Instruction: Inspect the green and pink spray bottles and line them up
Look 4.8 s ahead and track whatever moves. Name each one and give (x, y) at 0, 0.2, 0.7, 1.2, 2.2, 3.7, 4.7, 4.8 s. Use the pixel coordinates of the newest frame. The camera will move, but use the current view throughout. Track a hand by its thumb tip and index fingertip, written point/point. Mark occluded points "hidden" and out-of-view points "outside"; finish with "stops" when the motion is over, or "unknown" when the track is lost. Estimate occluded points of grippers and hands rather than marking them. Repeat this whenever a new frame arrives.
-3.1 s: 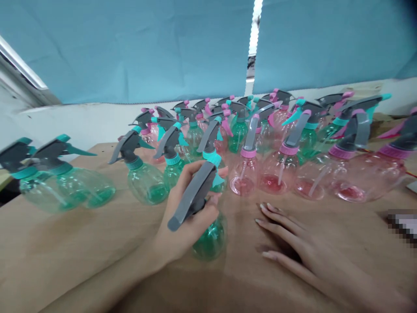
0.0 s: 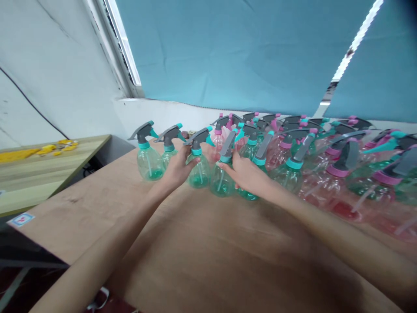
green spray bottle with gray head: (223, 170) (224, 171) (229, 213) (300, 244) (351, 218) (340, 210) stops
right hand: (220, 164)/(228, 154) (220, 166)/(228, 156) (229, 216)/(225, 203) (293, 276)/(281, 224) (354, 275)/(327, 232) unknown

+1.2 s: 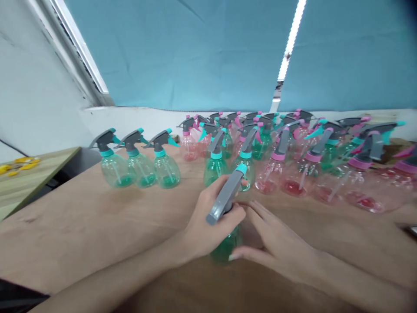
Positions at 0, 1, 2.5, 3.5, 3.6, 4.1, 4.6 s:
green spray bottle with gray head: (225, 222) (296, 182) (287, 177) (289, 176) (288, 176) (294, 174) hidden
left hand: (238, 206)/(248, 186) (275, 185)/(290, 171) (271, 180)/(279, 169) (277, 177)/(280, 171) (278, 177)/(279, 172) (278, 179)/(276, 179) unknown
right hand: (231, 251)/(227, 210) (292, 243)/(277, 212) unknown

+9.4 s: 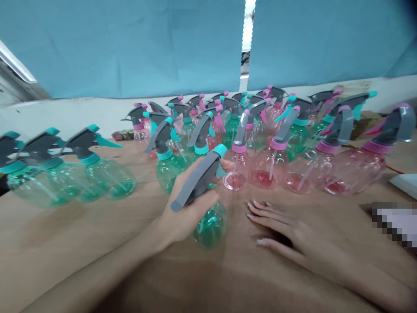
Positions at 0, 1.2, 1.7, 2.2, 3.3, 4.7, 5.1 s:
green spray bottle with gray head: (207, 204) (208, 206) hidden hidden (207, 210) (136, 175) (140, 171)
right hand: (262, 243)/(249, 216) (262, 243)/(248, 216) (262, 243)/(248, 215) (262, 244)/(248, 215) (256, 240)/(245, 217) (156, 175)/(174, 165) (156, 178)/(174, 169)

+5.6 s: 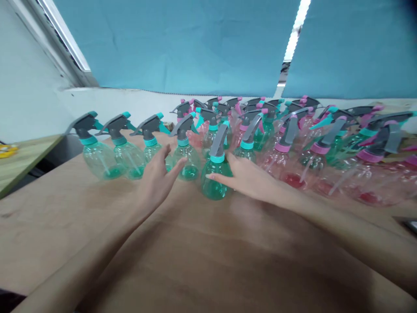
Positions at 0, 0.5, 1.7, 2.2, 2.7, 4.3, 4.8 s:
green spray bottle with gray head: (217, 169) (259, 204) hidden (275, 195) (275, 194) (282, 194) (278, 193)
left hand: (186, 158)/(171, 144) (256, 229)/(251, 175) unknown
right hand: (210, 175)/(219, 161) (252, 218)/(253, 190) (297, 243)/(281, 201) (298, 238)/(283, 202) stops

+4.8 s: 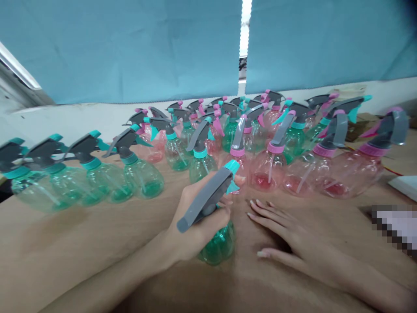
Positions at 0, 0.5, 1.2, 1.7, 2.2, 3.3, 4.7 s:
left hand: (229, 212)/(238, 194) (234, 208)/(243, 186) (242, 223)/(245, 177) (226, 214)/(233, 197) (226, 217)/(245, 181) (223, 220)/(230, 209) (228, 218)/(235, 199)

